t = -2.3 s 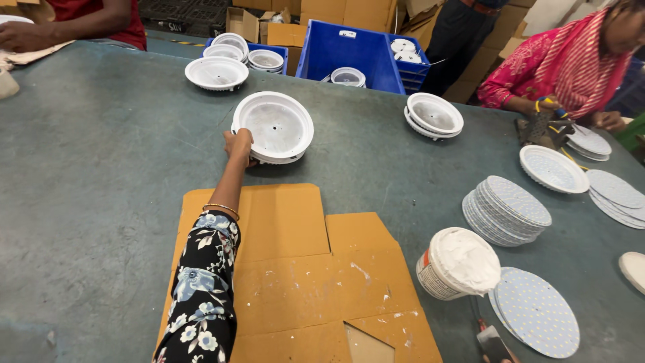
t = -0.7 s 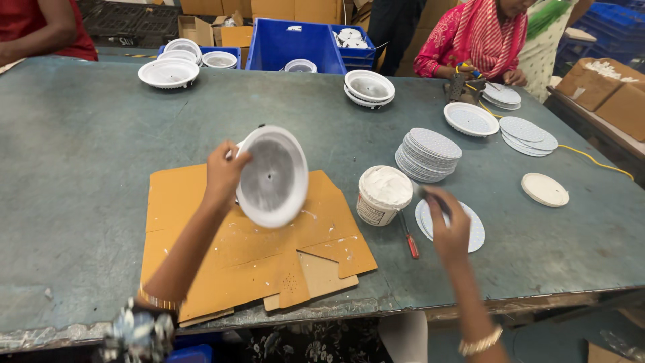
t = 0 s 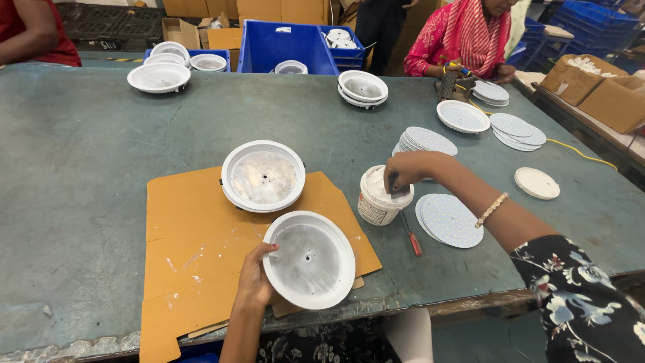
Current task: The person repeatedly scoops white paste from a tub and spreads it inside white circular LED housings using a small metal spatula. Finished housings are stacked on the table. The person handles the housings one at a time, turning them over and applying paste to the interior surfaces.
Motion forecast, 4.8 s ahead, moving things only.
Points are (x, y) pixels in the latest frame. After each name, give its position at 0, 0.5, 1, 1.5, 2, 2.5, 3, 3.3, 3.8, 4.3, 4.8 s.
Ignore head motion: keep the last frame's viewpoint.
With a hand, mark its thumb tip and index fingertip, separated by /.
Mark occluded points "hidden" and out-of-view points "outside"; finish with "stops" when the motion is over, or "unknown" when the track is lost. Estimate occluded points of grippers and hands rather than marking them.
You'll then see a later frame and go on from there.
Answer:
white round LED housing: (308, 259) (306, 261) (312, 252) (318, 260) (340, 270) (346, 266) (353, 259) (355, 257) (363, 265) (361, 270) (353, 269)
small flat metal spatula: (399, 187) (393, 182) (360, 201) (326, 245) (358, 236) (353, 247) (352, 288) (382, 259) (378, 301) (378, 259) (382, 258)
left hand: (273, 247)/(280, 242) (274, 247)/(286, 239) (276, 234)/(280, 231) (288, 241)/(285, 233) (329, 258)/(316, 234) (336, 242)/(331, 226) (338, 226)/(335, 218) (342, 225)/(335, 217) (358, 248)/(345, 230) (358, 258)/(341, 237) (345, 255)/(331, 237)
right hand: (400, 188)/(390, 191) (388, 188)/(379, 168) (365, 198)/(372, 193) (342, 279)/(325, 252) (360, 230)/(362, 241) (351, 251)/(344, 230) (366, 305)/(342, 293) (385, 264)/(376, 248) (374, 303)/(370, 294) (378, 260)/(369, 244) (378, 263)/(372, 246)

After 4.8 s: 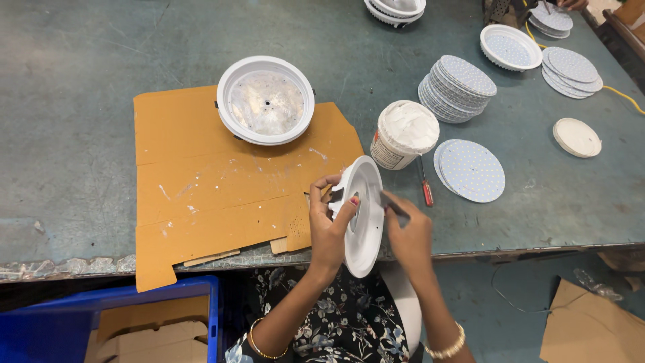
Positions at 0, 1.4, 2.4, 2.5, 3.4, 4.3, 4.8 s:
white round LED housing: (362, 216) (369, 212) (367, 210) (366, 209) (370, 214) (351, 207) (340, 195)
small flat metal spatula: (393, 206) (368, 224) (376, 240) (378, 257) (384, 250) (393, 228) (535, 220)
left hand: (355, 200)/(342, 179) (356, 187)/(347, 171) (356, 186)/(345, 171) (355, 186)/(345, 172) (363, 195)/(349, 180) (324, 177)/(321, 169) (454, 205)/(448, 172)
right hand: (388, 211)/(384, 192) (385, 241)/(364, 223) (375, 242)/(366, 226) (375, 257)/(364, 240) (376, 250)/(375, 240) (390, 232)/(384, 215) (543, 221)/(547, 211)

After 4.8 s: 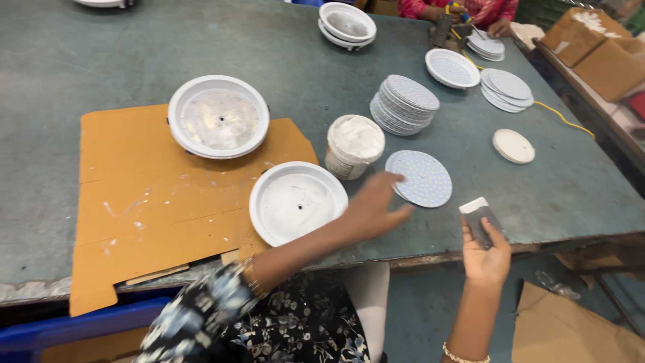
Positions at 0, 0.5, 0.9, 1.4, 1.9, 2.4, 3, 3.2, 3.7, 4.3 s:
small flat metal spatula: (481, 221) (534, 268) (520, 262) (522, 253) (399, 181) (370, 138) (363, 134) (362, 126) (320, 170) (345, 189)
round LED board: (420, 178) (420, 173) (422, 175) (461, 175) (367, 213) (287, 205) (283, 202) (286, 203) (295, 204) (314, 218)
left hand: (406, 210)/(399, 179) (449, 202)/(430, 151) (452, 194)/(437, 147) (489, 191)/(453, 153) (344, 198)/(377, 199) (234, 197)/(273, 180) (232, 192)/(274, 175) (235, 192)/(279, 175) (251, 191)/(292, 173) (284, 209)/(316, 198)
right hand: (486, 221)/(490, 212) (542, 271)/(543, 261) (526, 266)/(529, 257) (527, 256)/(531, 247) (406, 186)/(409, 174) (375, 143)/(365, 135) (361, 140)/(354, 119) (358, 130)/(361, 112) (328, 186)/(323, 167) (350, 203)/(342, 181)

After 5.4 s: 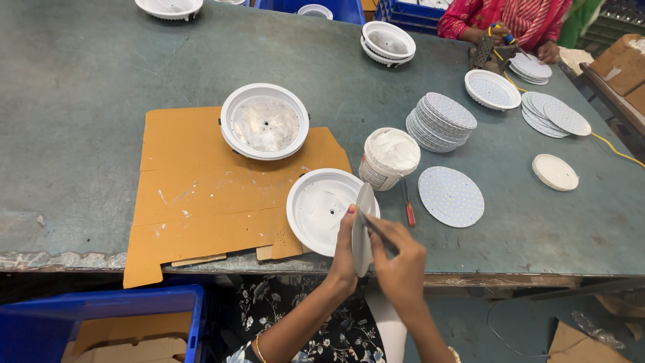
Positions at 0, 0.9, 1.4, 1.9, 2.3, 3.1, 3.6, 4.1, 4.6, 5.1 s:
small flat metal spatula: (377, 231) (388, 256) (387, 254) (402, 239) (372, 232) (399, 228) (389, 254) (399, 246) (396, 205) (402, 234)
round LED board: (363, 229) (359, 231) (370, 222) (376, 214) (366, 215) (366, 220) (362, 228) (378, 212) (376, 227) (351, 211)
left hand: (348, 216)/(369, 220) (327, 201)/(367, 203) (357, 219)/(368, 194) (373, 223)/(372, 183) (340, 205)/(369, 204) (337, 215)/(370, 207) (328, 212)/(363, 205) (360, 212)/(375, 187) (355, 215)/(379, 210) (321, 194)/(351, 184)
right hand: (374, 235)/(370, 217) (396, 257)/(382, 237) (380, 251)/(381, 246) (392, 237)/(389, 242) (379, 244)/(369, 224) (395, 229)/(387, 214) (399, 260)/(384, 237) (389, 243)/(389, 251) (393, 208)/(391, 190) (408, 247)/(401, 229)

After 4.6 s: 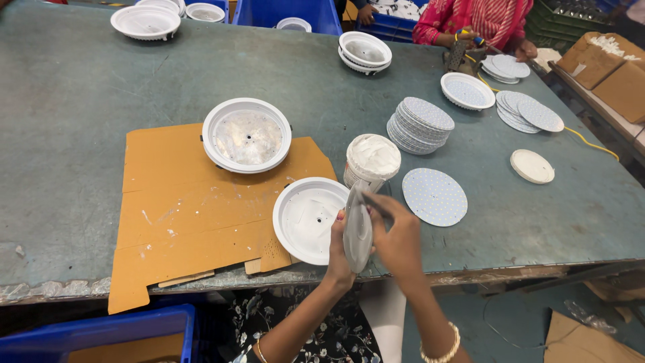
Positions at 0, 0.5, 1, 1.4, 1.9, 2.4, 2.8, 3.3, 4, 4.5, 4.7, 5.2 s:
white round LED housing: (316, 220) (316, 220) (316, 220) (316, 206) (79, 204) outside outside outside outside outside hidden hidden
white round LED housing: (247, 134) (247, 134) (247, 134) (247, 134) (247, 134) (247, 134) (247, 134) (221, 126) (282, 219) (288, 215) (290, 215) (293, 217)
small flat metal spatula: (375, 206) (384, 234) (406, 225) (408, 229) (407, 226) (400, 229) (402, 226) (396, 155) (370, 153) (377, 137) (343, 162) (300, 213)
round LED board: (357, 229) (329, 215) (318, 219) (318, 220) (83, 219) outside outside outside outside outside hidden hidden
left hand: (337, 219)/(361, 212) (301, 200)/(331, 189) (348, 241)/(342, 202) (283, 210)/(279, 206) (39, 256)/(38, 258) outside (209, 107)/(204, 112) (196, 108)/(187, 113) (249, 217)/(239, 212) (254, 200)/(260, 188) (252, 199)/(260, 188) (247, 199)/(261, 193)
right hand: (372, 208)/(369, 191) (391, 245)/(383, 229) (403, 227)/(404, 218) (403, 230)/(404, 221) (401, 228)/(404, 219) (395, 230)/(398, 220) (397, 227)/(399, 219) (393, 161)/(393, 153) (374, 162)/(363, 145) (373, 140)/(377, 124) (348, 165)/(344, 151) (317, 233)/(300, 212)

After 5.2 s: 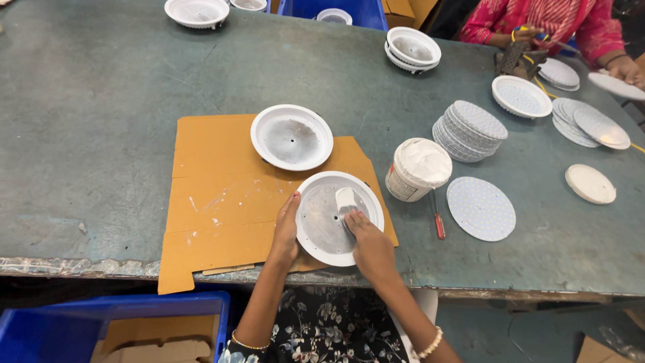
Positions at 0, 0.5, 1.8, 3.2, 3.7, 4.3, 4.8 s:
white round LED housing: (339, 218) (353, 226) (363, 227) (376, 235) (378, 235) stops
small flat metal spatula: (348, 215) (374, 199) (376, 220) (394, 233) (402, 234) (370, 233) (390, 219)
left hand: (296, 195)/(308, 191) (322, 209)/(326, 193) (334, 203)/(340, 188) (351, 223)/(352, 205) (355, 225)/(356, 205) (354, 208)/(360, 196) (353, 206)/(360, 195)
right hand: (363, 237)/(347, 214) (378, 196)/(381, 205) (394, 236)/(380, 218) (401, 243)/(393, 228) (399, 234)/(397, 225) (369, 253)/(360, 231) (394, 229)/(383, 212)

